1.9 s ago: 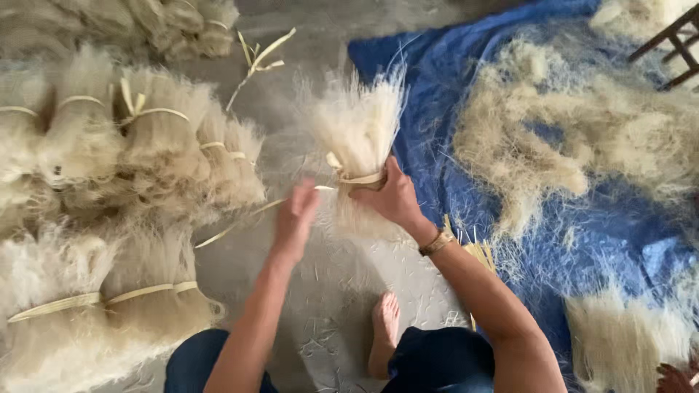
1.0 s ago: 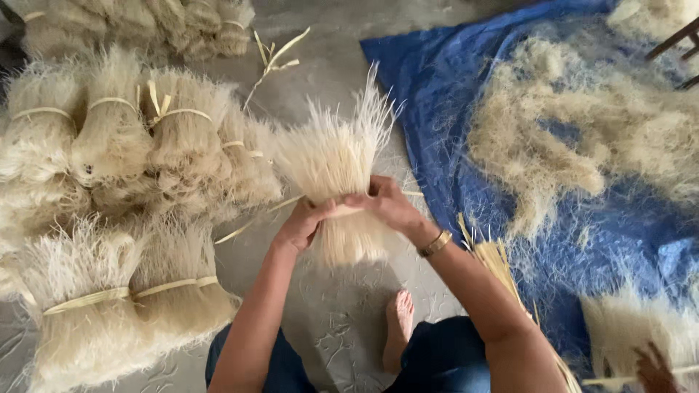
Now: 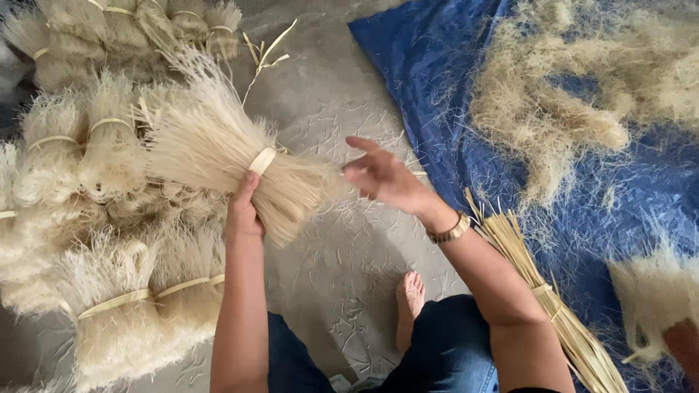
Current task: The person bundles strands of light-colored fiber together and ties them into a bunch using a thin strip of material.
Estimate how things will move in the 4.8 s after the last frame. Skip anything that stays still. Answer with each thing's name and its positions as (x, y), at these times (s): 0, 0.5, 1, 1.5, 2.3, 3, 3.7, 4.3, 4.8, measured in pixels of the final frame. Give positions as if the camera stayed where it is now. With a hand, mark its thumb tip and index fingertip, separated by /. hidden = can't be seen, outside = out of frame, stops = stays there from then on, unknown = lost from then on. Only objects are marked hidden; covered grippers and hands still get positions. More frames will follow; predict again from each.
pale fiber bundle with wide band: (249, 162) (271, 176) (302, 163) (356, 158) (342, 208) (330, 200) (305, 191) (26, 227) (54, 190)
left hand: (255, 177)/(252, 168) (265, 168)/(282, 162) (302, 162)/(314, 158) (375, 173)/(359, 157) (357, 244)/(331, 207) (347, 209)/(336, 205) (310, 239)/(312, 223) (76, 271)/(108, 244) outside
right hand: (343, 176)/(334, 164) (399, 152)/(383, 140) (391, 177)/(386, 179) (437, 180)/(425, 180) (394, 151)/(380, 145) (350, 228)/(343, 208) (321, 237)/(315, 221) (121, 257)/(121, 208) unknown

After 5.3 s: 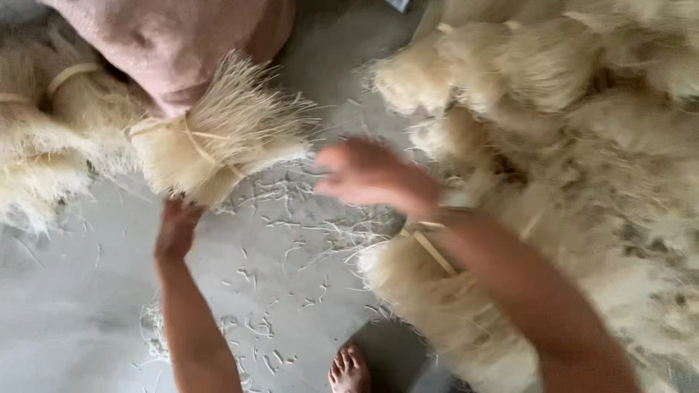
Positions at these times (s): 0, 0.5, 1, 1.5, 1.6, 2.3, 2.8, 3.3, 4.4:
pale fiber bundle with thin tie: (205, 136) (261, 188) (187, 273) (300, 171) (416, 217) (522, 289) (472, 268) (478, 273) (487, 279)
small pale fiber bundle: (249, 164) (296, 179) (220, 257) (399, 207) (508, 265) (605, 343) (604, 330) stops
thin tying strip: (199, 145) (242, 191) (179, 270) (336, 248) (431, 256) (529, 308) (482, 268) (478, 269) (530, 282)
left hand: (207, 212)/(194, 195) (284, 260)/(276, 270) (156, 286)/(164, 271) (229, 225)/(222, 229) (419, 221)/(410, 226) (568, 330)/(544, 275) (463, 308)/(473, 248) (469, 302)/(477, 247) (483, 289)/(501, 269)
right hand: (332, 185)/(331, 162) (313, 207)/(319, 210) (233, 268)/(232, 255) (479, 268)/(468, 187) (501, 273)/(523, 224) (594, 345)/(609, 343) (479, 291)/(494, 274) (482, 296)/(480, 294) (558, 308)/(554, 314)

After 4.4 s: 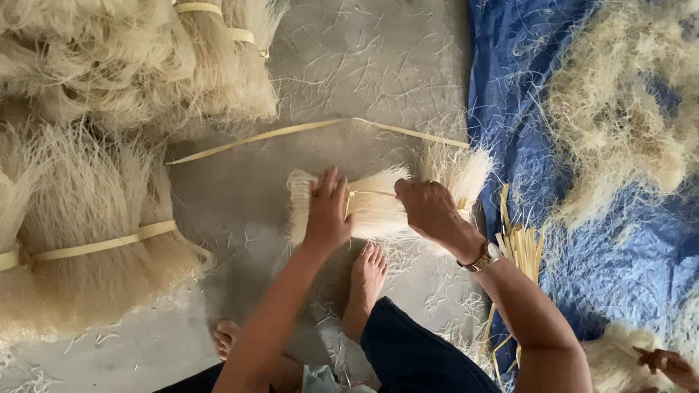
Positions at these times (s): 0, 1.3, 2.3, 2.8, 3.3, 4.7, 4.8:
pale fiber bundle with thin tie: (354, 204) (353, 219) (350, 255) (362, 241) (372, 227) (379, 224) (379, 224)
thin tying strip: (371, 193) (343, 154) (365, 232) (372, 202) (373, 200) (378, 174) (380, 190)
left hand: (347, 220)/(348, 193) (361, 229)/(345, 187) (350, 260)/(356, 229) (354, 253)/(368, 226) (373, 236)/(368, 234) (370, 213)/(365, 217) (369, 217)/(367, 216)
right hand: (407, 202)/(408, 210) (350, 213)/(356, 196) (375, 243)/(372, 248) (378, 185)/(376, 186) (385, 181)/(383, 181) (382, 194)/(375, 191) (371, 214)/(367, 214)

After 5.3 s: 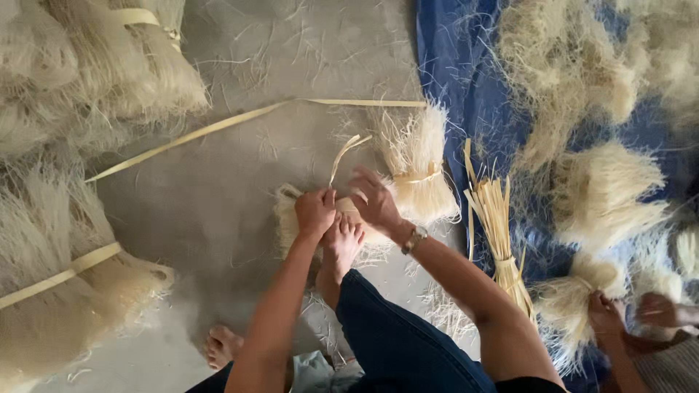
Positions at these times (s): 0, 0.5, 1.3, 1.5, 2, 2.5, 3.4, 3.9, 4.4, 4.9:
thin tying strip: (336, 164) (337, 194) (341, 197) (339, 196) (343, 204) (337, 199) (339, 200) (338, 204) (337, 202) (346, 205)
left hand: (335, 195)/(332, 204) (335, 205)/(330, 188) (341, 207)/(336, 213) (339, 203)/(334, 206) (337, 210)/(338, 210) (338, 210)/(333, 212) (339, 209)/(336, 209) (337, 208)/(338, 206) (337, 213)/(338, 209) (343, 216)/(344, 210)
right hand: (346, 205)/(338, 193) (343, 202)/(347, 199) (339, 193)/(345, 198) (342, 192)/(346, 195) (341, 209)/(345, 208) (346, 204)/(350, 204) (351, 202)/(352, 200) (333, 197)/(339, 198) (344, 214)/(346, 216) (345, 207)/(344, 209)

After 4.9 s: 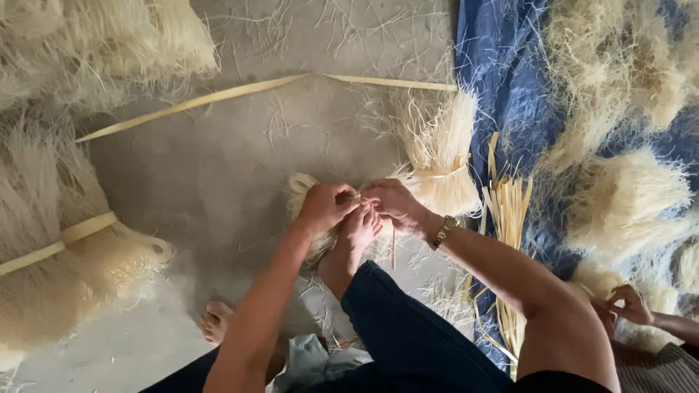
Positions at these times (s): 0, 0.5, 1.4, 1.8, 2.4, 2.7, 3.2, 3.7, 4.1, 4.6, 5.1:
thin tying strip: (360, 199) (352, 192) (349, 191) (352, 191) (353, 193) (352, 188) (354, 190) (349, 194) (349, 185) (348, 192) (348, 191)
right hand: (360, 202)/(358, 204) (349, 185)/(358, 188) (344, 192)/(348, 195) (355, 180)/(362, 185) (368, 203)/(371, 205) (348, 183)/(351, 189) (373, 197)/(373, 199) (352, 206)/(349, 208) (347, 183)/(351, 187) (361, 191)/(368, 195) (343, 191)/(349, 201)

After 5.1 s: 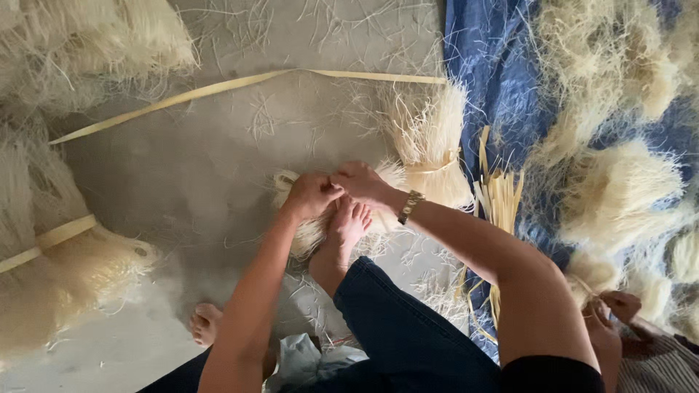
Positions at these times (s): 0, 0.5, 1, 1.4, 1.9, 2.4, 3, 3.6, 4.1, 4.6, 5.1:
thin tying strip: (335, 186) (334, 191) (330, 194) (337, 192) (343, 185) (330, 182) (341, 186) (330, 186) (334, 184) (347, 180) (338, 211)
left hand: (346, 196)/(334, 199) (340, 193)/(337, 198) (332, 176)/(334, 176) (333, 179)/(319, 149) (341, 196)/(340, 196) (320, 192)/(331, 178) (338, 199)/(338, 199) (329, 185)/(335, 184) (337, 196)/(329, 203) (333, 195)/(332, 197) (336, 193)/(328, 193)
right hand: (331, 186)/(337, 196) (345, 190)/(350, 190) (330, 213)/(343, 220) (336, 189)/(349, 194) (351, 185)/(356, 186) (334, 211)/(329, 205) (339, 179)/(344, 178) (334, 213)/(329, 215) (322, 183)/(327, 182) (365, 185)/(369, 186) (345, 217)/(344, 215)

